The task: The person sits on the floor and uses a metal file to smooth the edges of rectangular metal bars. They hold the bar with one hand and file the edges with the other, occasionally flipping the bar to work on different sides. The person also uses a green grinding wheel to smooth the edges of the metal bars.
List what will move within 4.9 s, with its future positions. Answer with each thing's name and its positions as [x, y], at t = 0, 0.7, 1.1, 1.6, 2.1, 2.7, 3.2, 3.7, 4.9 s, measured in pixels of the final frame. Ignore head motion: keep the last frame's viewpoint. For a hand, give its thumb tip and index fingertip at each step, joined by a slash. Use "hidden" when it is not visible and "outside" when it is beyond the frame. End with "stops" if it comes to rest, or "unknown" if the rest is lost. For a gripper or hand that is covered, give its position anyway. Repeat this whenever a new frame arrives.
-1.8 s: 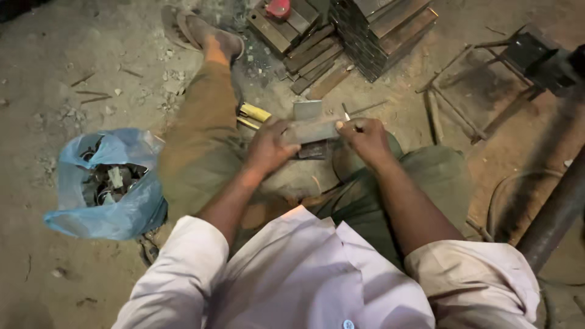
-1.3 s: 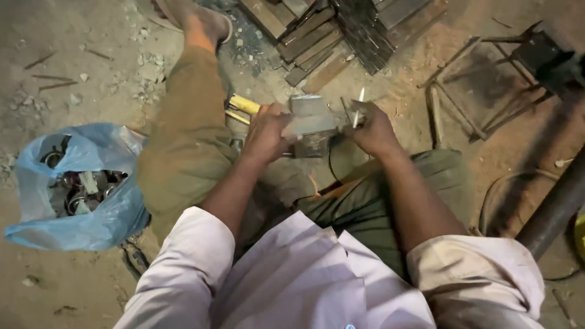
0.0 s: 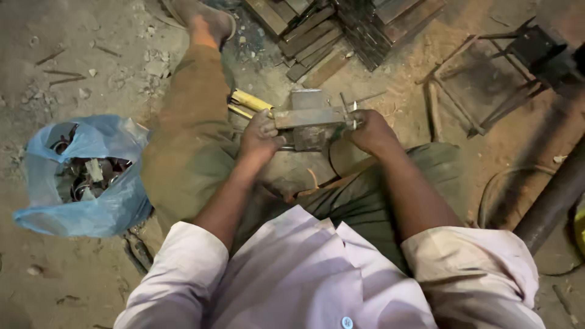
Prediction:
white chalk stick: [355, 113] [355, 116] [348, 103] [348, 105] [349, 105] [349, 104] [349, 105] [355, 108] [362, 103]
left hand: [283, 140]/[268, 110] [289, 138]/[268, 105] [283, 137]/[282, 116] [281, 135]/[280, 118] [285, 137]/[284, 114] [297, 132]/[294, 115] [298, 134]/[296, 114] [286, 141]/[283, 121] [287, 136]/[263, 109]
right hand: [344, 135]/[348, 123] [344, 132]/[346, 128] [344, 128]/[344, 104] [345, 133]/[342, 111] [346, 132]/[346, 112] [345, 133]/[345, 109] [346, 134]/[344, 111] [343, 139]/[348, 120] [344, 134]/[355, 108]

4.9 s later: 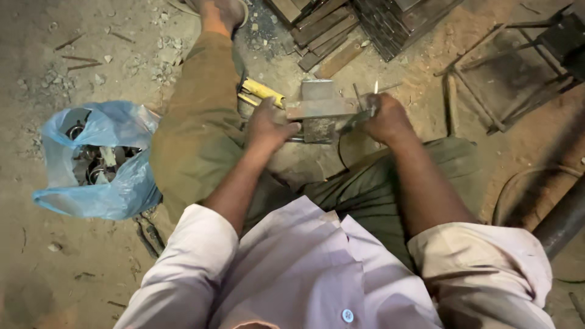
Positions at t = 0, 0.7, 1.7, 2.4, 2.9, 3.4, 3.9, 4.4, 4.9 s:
white chalk stick: [375, 95] [360, 95] [361, 96] [379, 100] [365, 104] [363, 102] [360, 98] [352, 105] [359, 103]
rusty rectangular metal bar: [304, 111] [323, 118] [323, 119] [288, 115] stops
left hand: [296, 126]/[273, 97] [310, 121]/[317, 89] [311, 125]/[318, 91] [333, 122]/[338, 103] [334, 119]/[337, 103] stops
right hand: [355, 126]/[368, 99] [356, 123]/[354, 101] [355, 126]/[354, 101] [371, 104]/[368, 95] [360, 103]/[359, 105] [359, 106]/[356, 109] [354, 102]/[357, 105] [348, 107]/[348, 105] [355, 106]/[354, 107]

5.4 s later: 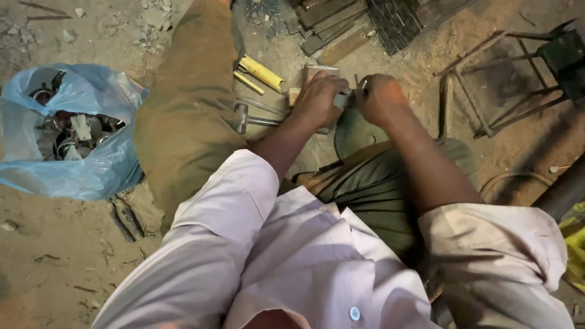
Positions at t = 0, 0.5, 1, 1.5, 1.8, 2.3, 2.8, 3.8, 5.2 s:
white chalk stick: [362, 87] [359, 98] [414, 79] [396, 86] [337, 81] [346, 32] [395, 1] hidden [384, 88]
gray metal template plate with hole: [339, 101] [340, 99] [342, 96] [321, 46] [285, 80] [269, 80] [271, 77] [272, 83] [315, 81]
rusty rectangular metal bar: [293, 96] [294, 95] [337, 101] [327, 96] [319, 101] [335, 50] [347, 34] stops
rusty rectangular metal bar: hidden hidden hidden hidden hidden hidden hidden [446, 5] [342, 90]
left hand: [336, 105]/[346, 90] [340, 107]/[347, 91] [333, 105]/[342, 79] [318, 63]/[314, 36] [289, 98]/[283, 74] [272, 96]/[263, 72] [273, 95]/[267, 73] [277, 99]/[270, 78] [324, 109]/[331, 86]
right hand: [359, 89]/[363, 90] [357, 102]/[353, 95] [403, 78]/[401, 71] [378, 94]/[387, 76] [341, 109]/[334, 91] [359, 61]/[350, 44] [387, 21]/[392, 16] [440, 12]/[432, 12] [370, 90]/[370, 97]

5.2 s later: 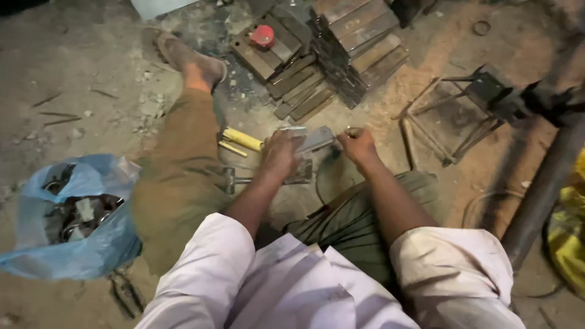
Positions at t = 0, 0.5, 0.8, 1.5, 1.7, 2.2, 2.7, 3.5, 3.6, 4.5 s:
white chalk stick: [351, 133] [342, 137] [329, 131] [332, 136] [334, 138] [334, 141] [329, 129] [328, 126] [328, 127] [336, 139]
gray metal template plate with hole: [291, 137] [300, 143] [301, 143] [300, 140] [301, 142] [300, 141] [302, 142] [304, 143] [304, 143] [303, 138]
rusty rectangular metal bar: [315, 141] [305, 151] [296, 149] [279, 144] [279, 146] [279, 144] [286, 145] [287, 146] [287, 146] [280, 141]
left hand: [303, 158]/[305, 139] [276, 158]/[291, 133] [275, 156]/[280, 128] [271, 158]/[256, 128] [270, 162]/[256, 137] [269, 161]/[254, 136] [278, 152]/[280, 136] [283, 155]/[282, 135] [283, 156]/[281, 136] [271, 162]/[264, 146]
right hand: [340, 137]/[342, 142] [326, 160]/[333, 141] [325, 152]/[323, 129] [324, 154]/[325, 143] [325, 152]/[328, 146] [324, 152]/[328, 146] [324, 152]/[325, 129] [327, 153]/[325, 130] [325, 152]/[324, 129] [326, 155]/[328, 142]

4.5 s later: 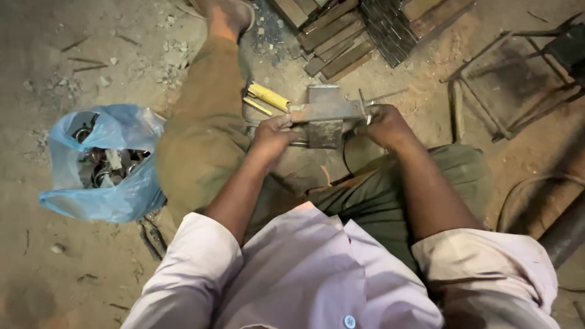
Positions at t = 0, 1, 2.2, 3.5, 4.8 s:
white chalk stick: [369, 114] [363, 100] [386, 90] [387, 93] [365, 101]
rusty rectangular metal bar: [307, 112] [328, 119] [290, 112] stops
left hand: [296, 135]/[290, 117] [314, 124]/[322, 93] [336, 117]/[338, 103] [340, 120]/[338, 107] [338, 121]/[340, 105]
right hand: [357, 131]/[360, 117] [355, 125]/[357, 97] [374, 94]/[370, 96] [376, 95]/[375, 101] [358, 102]/[359, 106]

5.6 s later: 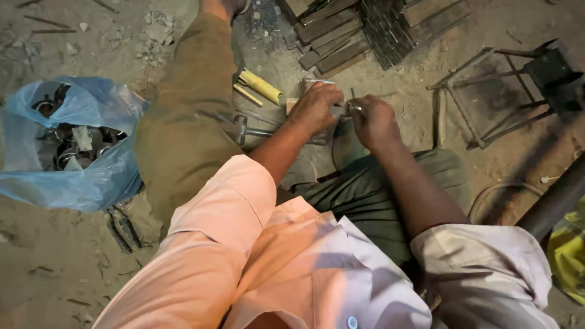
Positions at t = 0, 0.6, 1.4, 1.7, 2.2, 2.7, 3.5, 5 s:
white chalk stick: [356, 108] [360, 94] [361, 103] [397, 91] [421, 97] [370, 83] [344, 35] hidden
gray metal template plate with hole: [336, 110] [336, 110] [339, 108] [343, 104] [343, 71] [304, 89] [263, 98] [273, 107]
rusty rectangular metal bar: [292, 106] [292, 106] [293, 104] [335, 109] [334, 108] [327, 110] [334, 61] [350, 57]
left hand: [332, 112]/[341, 100] [331, 112]/[341, 97] [333, 114]/[341, 101] [335, 117]/[341, 101] [330, 89]/[337, 67] [299, 102]/[301, 80] [267, 115]/[259, 94] [277, 123]/[274, 104]
right hand: [355, 111]/[351, 103] [356, 99]/[360, 100] [358, 108]/[354, 101] [386, 95]/[384, 87] [409, 93]/[405, 88] [361, 121]/[366, 96] [357, 69]/[349, 48] [433, 32]/[434, 40]

